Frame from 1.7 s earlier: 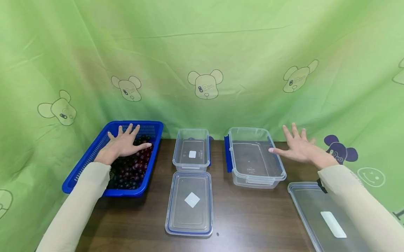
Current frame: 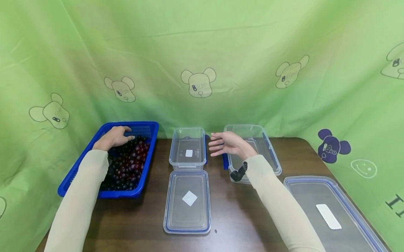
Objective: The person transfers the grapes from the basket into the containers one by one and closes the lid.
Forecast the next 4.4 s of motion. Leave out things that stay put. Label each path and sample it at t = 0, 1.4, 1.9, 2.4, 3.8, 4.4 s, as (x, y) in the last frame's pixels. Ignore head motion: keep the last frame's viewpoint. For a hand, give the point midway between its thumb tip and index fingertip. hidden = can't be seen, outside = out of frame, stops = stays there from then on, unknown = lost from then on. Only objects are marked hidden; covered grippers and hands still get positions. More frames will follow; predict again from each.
slim black grape bunch: (125, 150) (129, 146) (130, 146) (130, 146) (133, 132) (141, 123)
left hand: (144, 134) (145, 142) (143, 146) (143, 146) (146, 130) (150, 117)
right hand: (221, 137) (214, 145) stops

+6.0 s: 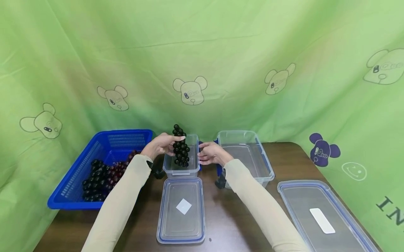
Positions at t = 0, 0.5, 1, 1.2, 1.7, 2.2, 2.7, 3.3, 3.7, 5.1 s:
slim black grape bunch: (181, 146) (183, 150) (186, 156) stops
left hand: (191, 137) (196, 144) (199, 148) (201, 149) (199, 154) (197, 152) (199, 151) (173, 130) (153, 136) (146, 160)

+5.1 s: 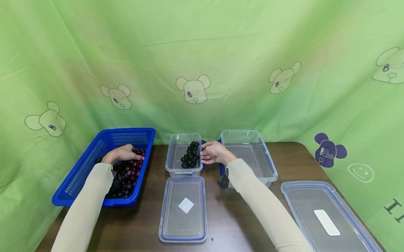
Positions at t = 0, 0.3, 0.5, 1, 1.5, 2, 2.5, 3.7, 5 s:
red grape bunch: (134, 160) (135, 160) (136, 157) (134, 151) (133, 143) (139, 136) (155, 134) (179, 146) (180, 150)
left hand: (149, 159) (147, 157) (149, 156) (145, 142) (141, 132) (148, 124) (167, 123) (193, 139) (194, 145)

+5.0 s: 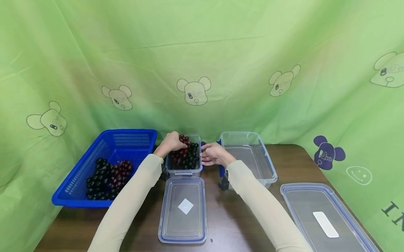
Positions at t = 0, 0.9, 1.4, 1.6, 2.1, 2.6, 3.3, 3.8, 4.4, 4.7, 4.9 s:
wide black grape bunch: (100, 176) (100, 176) (100, 176) (100, 176) (100, 176) (100, 176) (103, 175) (104, 166) (109, 148) (121, 145) (133, 142)
left hand: (194, 146) (178, 133) (155, 141) (144, 146) (120, 148) (116, 161) (116, 171) (111, 159) (115, 134) (125, 130) (134, 127)
right hand: (211, 152) (217, 146) (248, 139) (262, 141) (280, 154) (278, 158) stops

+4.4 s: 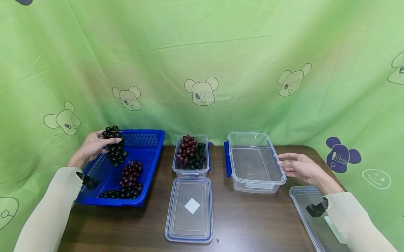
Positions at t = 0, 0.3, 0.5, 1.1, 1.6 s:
wide black grape bunch: (115, 146) (124, 142) (134, 139) (163, 134) (189, 133)
left hand: (125, 134) (133, 130) (143, 127) (173, 121) (202, 121)

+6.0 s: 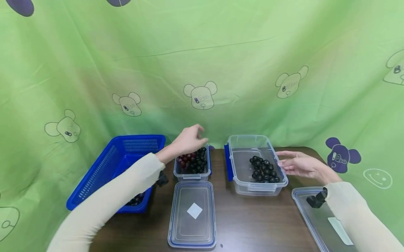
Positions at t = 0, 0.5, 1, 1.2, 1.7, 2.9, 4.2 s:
dark red grape bunch: (137, 197) (137, 197) (137, 197) (140, 181) (138, 180) (140, 178) (145, 151)
left hand: (217, 135) (169, 153) (143, 169) (141, 173) (142, 182) (148, 179) (145, 145)

